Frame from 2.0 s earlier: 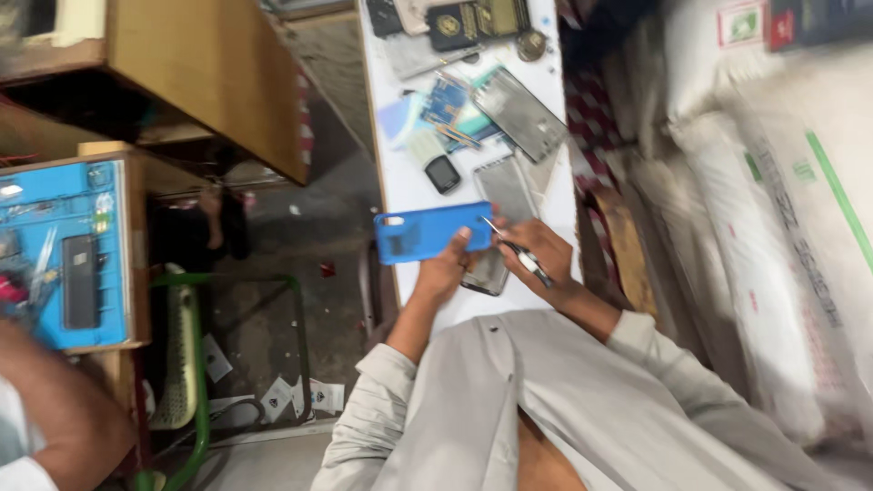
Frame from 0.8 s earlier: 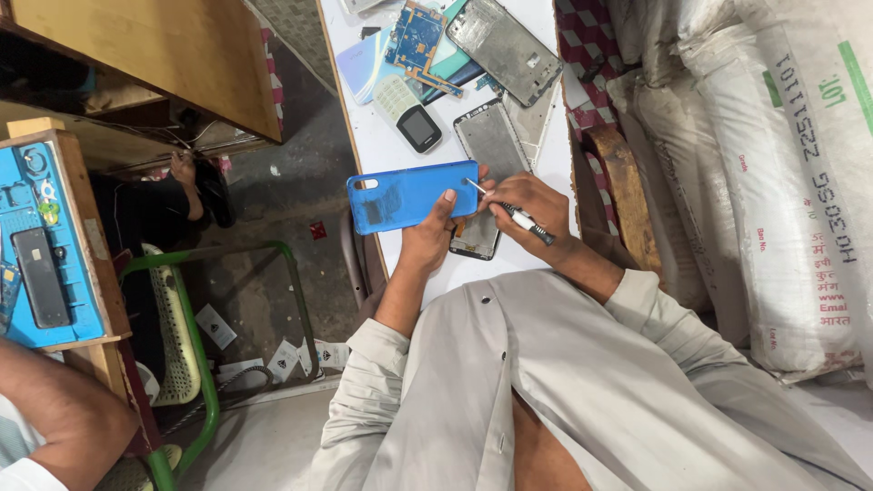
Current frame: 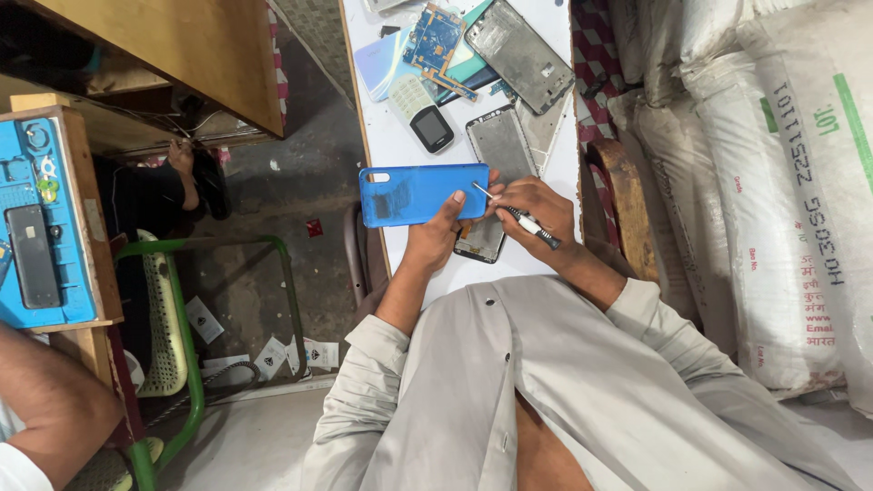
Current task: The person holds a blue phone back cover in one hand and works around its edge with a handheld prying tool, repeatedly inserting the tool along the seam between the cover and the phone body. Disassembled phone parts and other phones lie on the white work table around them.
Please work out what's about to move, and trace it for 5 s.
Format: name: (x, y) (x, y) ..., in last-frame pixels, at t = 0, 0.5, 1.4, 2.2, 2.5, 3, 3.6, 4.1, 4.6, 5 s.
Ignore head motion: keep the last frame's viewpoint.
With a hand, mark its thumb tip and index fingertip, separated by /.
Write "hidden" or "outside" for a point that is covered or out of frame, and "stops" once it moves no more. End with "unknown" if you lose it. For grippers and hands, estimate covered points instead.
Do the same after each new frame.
blue phone back cover: (423, 195) (425, 193) (427, 192) (423, 193) (423, 192) (430, 189) (445, 167) stops
black and white prying tool: (522, 220) (522, 217) (528, 216) (523, 215) (524, 213) (528, 207) (533, 191) stops
left hand: (461, 190)/(482, 172) (462, 187)/(482, 172) (465, 190)/(484, 175) (463, 190)/(482, 174) (462, 188)/(481, 173) (467, 185)/(484, 177) (475, 168)/(494, 152) (478, 162)/(499, 145) stops
right hand: (501, 209)/(500, 196) (501, 209)/(499, 195) (503, 207)/(501, 195) (500, 207)/(498, 194) (500, 207)/(498, 194) (504, 201)/(502, 188) (511, 185)/(506, 170) stops

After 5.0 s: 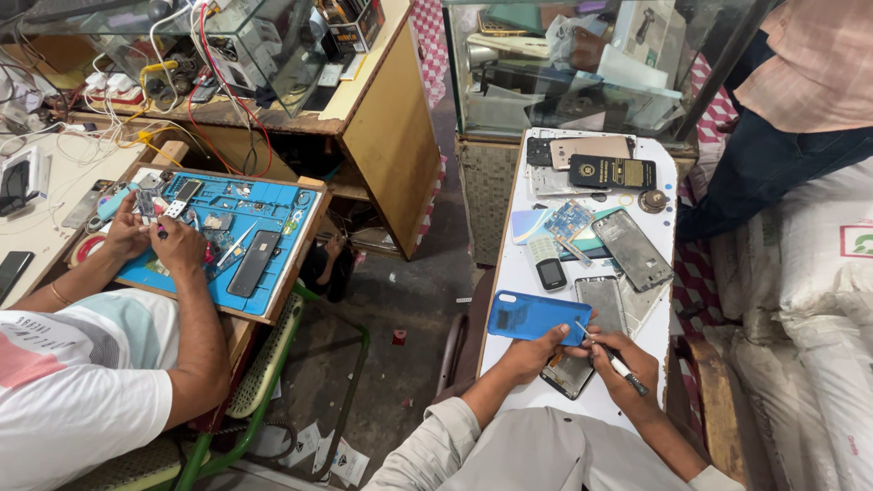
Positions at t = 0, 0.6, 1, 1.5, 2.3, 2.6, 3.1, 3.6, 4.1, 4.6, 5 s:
black and white prying tool: (617, 363) (618, 363) (606, 370) (604, 374) (602, 374) (602, 372) (608, 368) (614, 366) (611, 368) (605, 372) (614, 369)

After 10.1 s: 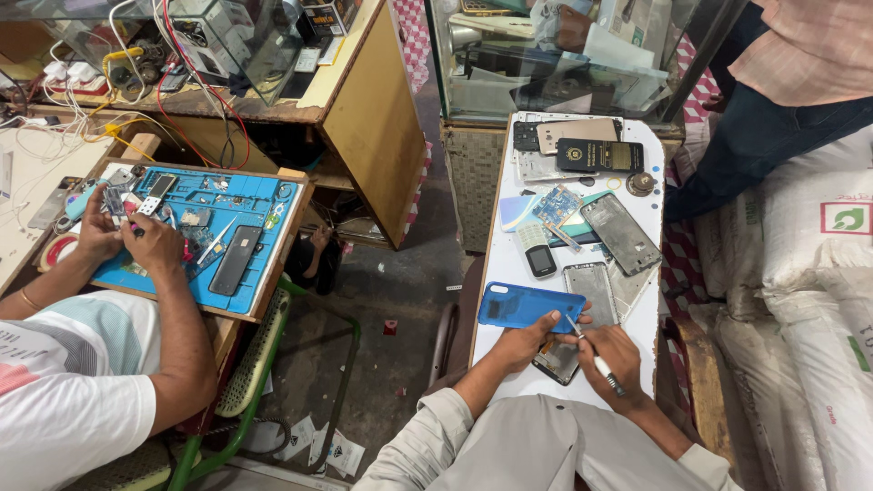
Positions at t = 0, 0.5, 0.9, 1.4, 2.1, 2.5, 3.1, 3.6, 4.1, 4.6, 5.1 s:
blue phone back cover: (532, 307) (535, 309) (534, 308) (533, 308) (534, 309) (532, 309) (528, 311) (516, 312) stops
left hand: (560, 309)/(580, 305) (563, 311)/(583, 303) (560, 309)/(581, 303) (561, 310)/(579, 305) (561, 311)/(581, 305) (561, 310)/(579, 305) (557, 312)/(574, 303) (546, 314)/(563, 303) (547, 311)/(563, 303) (544, 315)/(559, 311) (541, 316)/(557, 311)

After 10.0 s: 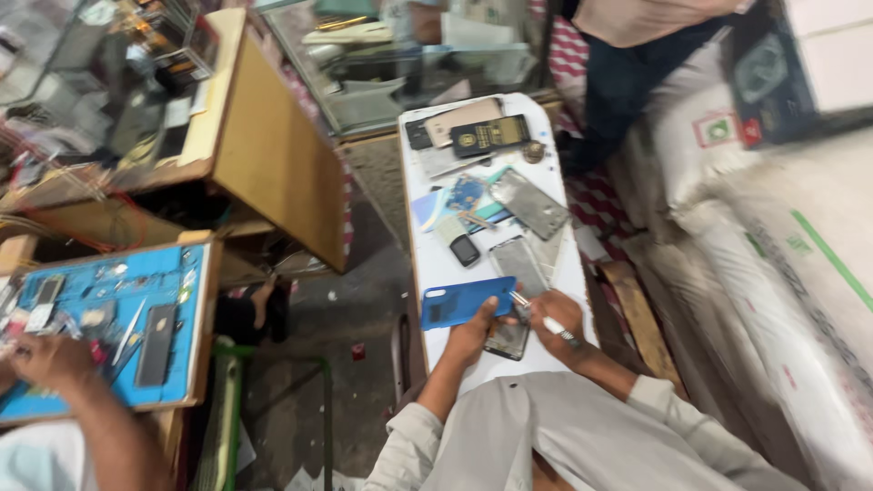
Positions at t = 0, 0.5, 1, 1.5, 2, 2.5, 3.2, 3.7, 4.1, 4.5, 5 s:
blue phone back cover: (468, 303) (477, 298) (478, 294) (473, 284) stops

